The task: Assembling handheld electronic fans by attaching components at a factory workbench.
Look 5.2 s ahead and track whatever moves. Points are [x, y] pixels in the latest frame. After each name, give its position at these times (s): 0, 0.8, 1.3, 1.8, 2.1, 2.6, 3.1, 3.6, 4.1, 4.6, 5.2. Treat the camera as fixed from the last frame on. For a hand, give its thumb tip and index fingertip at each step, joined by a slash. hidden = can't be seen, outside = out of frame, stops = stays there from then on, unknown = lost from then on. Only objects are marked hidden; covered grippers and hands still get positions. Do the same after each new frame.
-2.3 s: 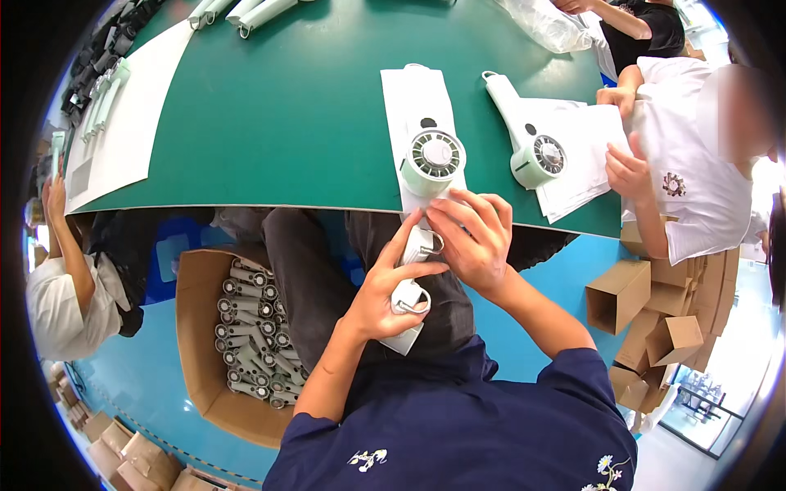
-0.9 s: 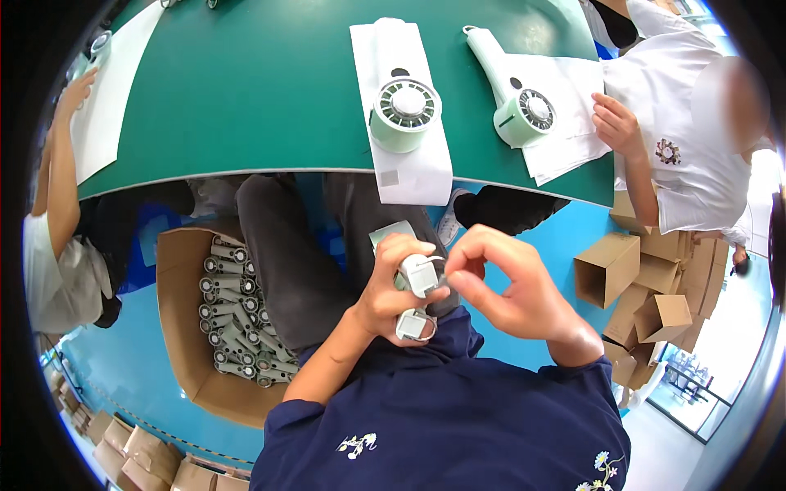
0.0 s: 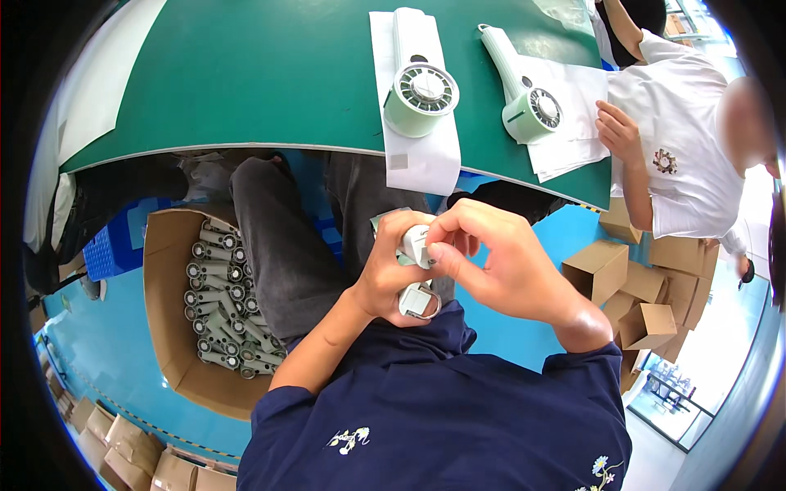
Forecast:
pair of mint handheld fans: [415, 268] [419, 268] [420, 266] [419, 264] [419, 265] [430, 262] [433, 263] [433, 262] [434, 262] [431, 261] [427, 261]
left hand: [433, 305]/[444, 268] [436, 304]/[439, 270] [438, 302]/[444, 268] [441, 303]/[447, 266] [439, 299]/[440, 267] [464, 300]/[459, 270] [466, 301]/[458, 273] [463, 296]/[457, 271] [461, 295]/[457, 271] [458, 290]/[456, 267] [454, 295]/[445, 268]
right hand: [438, 249]/[439, 241] [436, 247]/[442, 240] [441, 245]/[442, 239] [432, 264]/[433, 260] [438, 272]/[448, 268] [456, 313]/[452, 303] [450, 312]/[447, 305] [449, 310]/[444, 303] [447, 309]/[441, 295] [435, 336]/[448, 294] [433, 318]/[430, 299]

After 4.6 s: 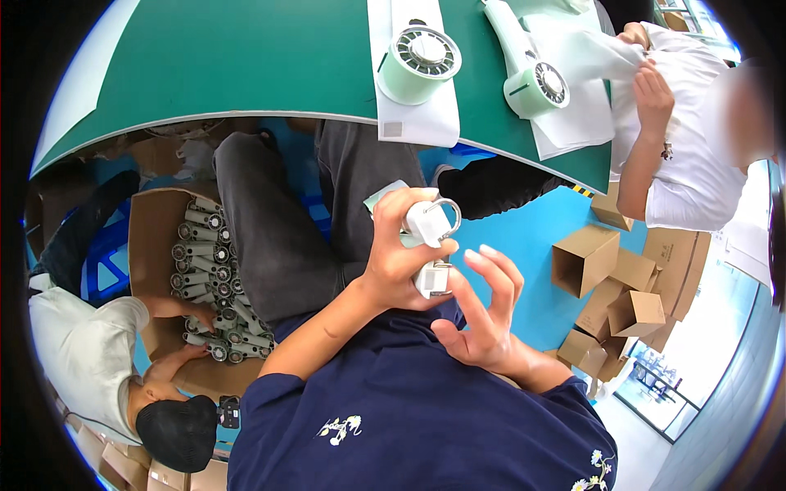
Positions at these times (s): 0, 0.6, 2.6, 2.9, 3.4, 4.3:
pair of mint handheld fans: hidden hidden hidden hidden [264, 300] [243, 311]
left hand: [453, 271]/[451, 247] [448, 276]/[438, 247] [280, 308]/[280, 315] [268, 297]/[250, 307] [260, 296]/[250, 297] [253, 308]/[247, 305]
right hand: [430, 319]/[444, 275] [426, 299]/[423, 280] [571, 143]/[558, 133] [546, 149]/[537, 147] [522, 201]/[513, 202] [495, 220]/[488, 212]

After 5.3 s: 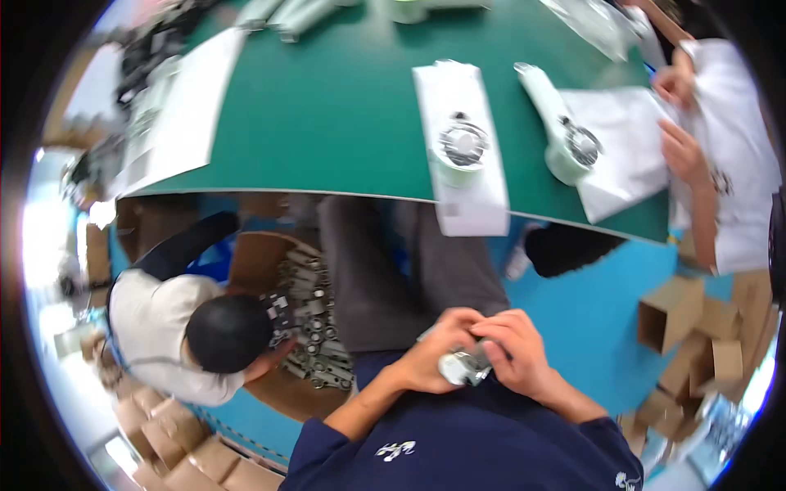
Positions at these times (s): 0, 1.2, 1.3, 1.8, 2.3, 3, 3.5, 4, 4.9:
pair of mint handheld fans: [459, 362] [468, 304] [470, 305] [456, 294] [430, 266] [428, 263] [456, 280] [454, 296] [464, 307]
left hand: [470, 375]/[474, 352] [503, 330]/[478, 295] [499, 329]/[484, 291] [479, 317]/[480, 290] [427, 292]/[453, 257] [436, 290]/[472, 242] [458, 321]/[484, 277] [477, 329]/[488, 295] [486, 330]/[488, 288]
right hand: [482, 350]/[479, 332] [459, 303]/[457, 263] [455, 310]/[455, 261] [476, 219]/[472, 200] [484, 215]/[474, 203] [480, 223]/[478, 215] [507, 259]/[508, 256] [563, 187]/[564, 187] [420, 287]/[418, 277]

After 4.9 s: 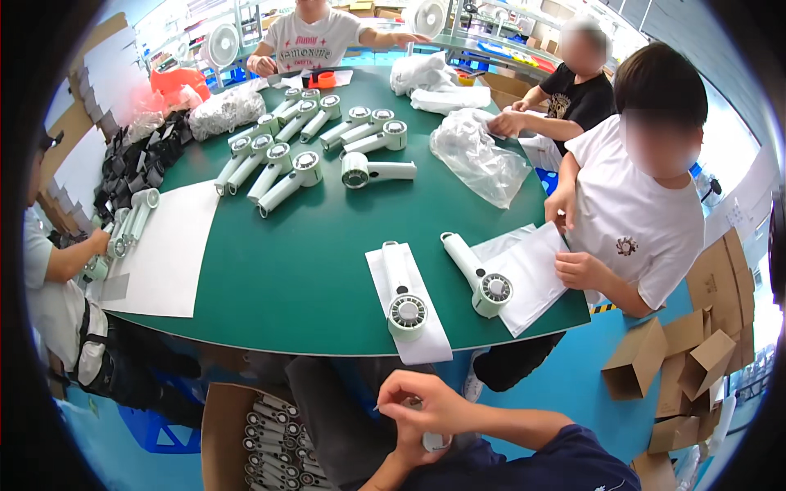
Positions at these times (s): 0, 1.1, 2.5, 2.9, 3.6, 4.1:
pair of mint handheld fans: [426, 426] [428, 414] [442, 404] stops
left hand: [451, 438]/[441, 405] [455, 428]/[449, 405] [471, 415]/[456, 395] stops
right hand: [387, 415]/[384, 407] [431, 383]/[433, 380] [438, 392]/[437, 387] [436, 394]/[437, 387] [447, 387]/[450, 378] [449, 385]/[449, 378]

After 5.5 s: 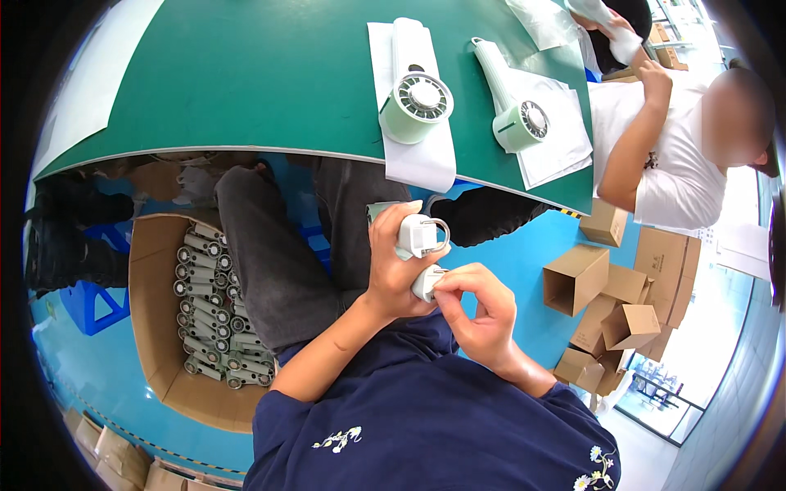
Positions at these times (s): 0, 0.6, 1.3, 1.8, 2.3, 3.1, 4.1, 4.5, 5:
pair of mint handheld fans: [419, 252] [419, 251] [416, 249] [413, 247] [258, 131] outside outside stops
mint handheld fan: [414, 91] [414, 91] [414, 91] [414, 91] [414, 91] [414, 91] [445, 81] [429, 66] [429, 66]
white label backing strip: [418, 149] [418, 149] [418, 149] [418, 149] [418, 149] [418, 149] [382, 118] [324, 216] [325, 292]
right hand: [441, 292]/[440, 286] [438, 289]/[441, 280] [435, 289]/[436, 279] [414, 314]/[423, 273] [446, 133]/[459, 100] [437, 125]/[441, 110] [427, 128]/[452, 75] [395, 190]/[439, 104] [348, 254]/[330, 244]

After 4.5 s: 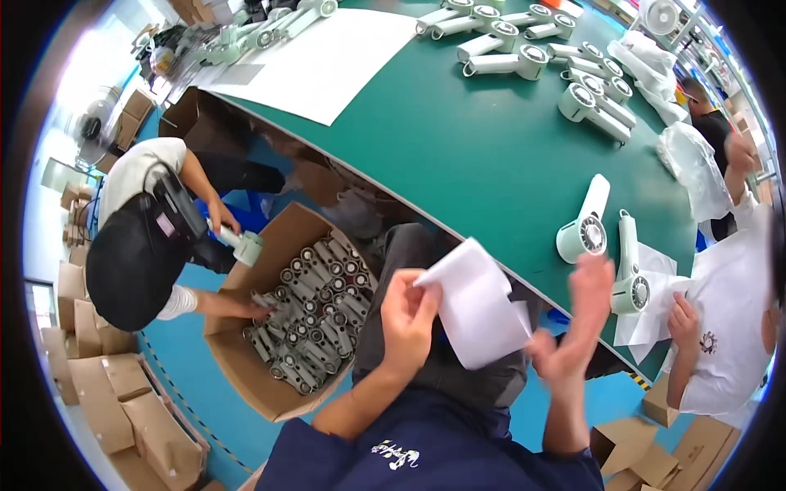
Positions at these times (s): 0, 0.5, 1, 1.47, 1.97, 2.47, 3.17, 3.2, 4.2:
white label backing strip: [476, 303] [435, 356] [423, 321] [440, 352] [462, 300] [458, 348] [468, 322] [469, 321] [473, 313]
left hand: [433, 284]/[428, 277] [416, 341]/[420, 344] [405, 300]/[403, 293] [430, 350]/[425, 345] [445, 297]/[444, 286] [448, 344]/[438, 333] [458, 322]/[452, 317] [458, 321]/[452, 317] [465, 322]/[445, 313]
right hand: [532, 308]/[584, 259] [466, 338]/[459, 324] [435, 374]/[428, 348] [465, 354]/[466, 342] [467, 344]/[480, 307] [485, 354]/[469, 344] [483, 347]/[487, 330] [483, 345]/[487, 329] [492, 326]/[498, 317]

